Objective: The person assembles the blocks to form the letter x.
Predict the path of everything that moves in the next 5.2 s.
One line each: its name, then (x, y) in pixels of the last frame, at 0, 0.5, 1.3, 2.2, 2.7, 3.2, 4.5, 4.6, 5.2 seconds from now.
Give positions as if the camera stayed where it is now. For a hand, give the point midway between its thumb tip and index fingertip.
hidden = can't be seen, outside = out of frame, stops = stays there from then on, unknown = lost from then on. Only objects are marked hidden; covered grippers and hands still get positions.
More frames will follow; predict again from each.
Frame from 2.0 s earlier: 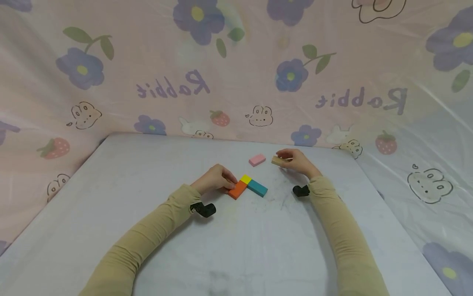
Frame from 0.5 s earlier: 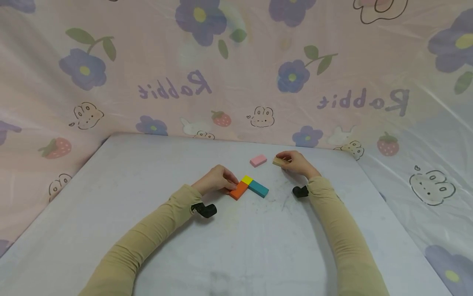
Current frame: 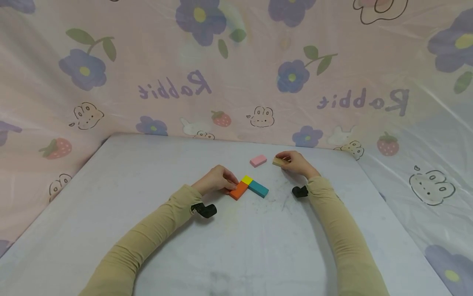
tan wooden block: (280, 163) (279, 159) (271, 161) (257, 173) stops
right hand: (281, 162) (281, 159) (271, 161) (259, 172) (260, 174) (260, 173) stops

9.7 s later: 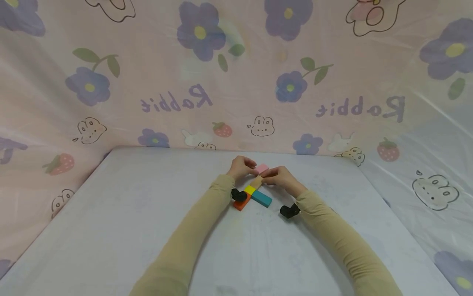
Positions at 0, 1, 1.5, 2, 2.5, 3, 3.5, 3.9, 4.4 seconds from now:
pink block: (261, 169) (254, 169) (251, 170) (244, 168) (237, 173) (237, 181) stops
left hand: (260, 169) (253, 170) (251, 170) (243, 169) (236, 173) (236, 181) stops

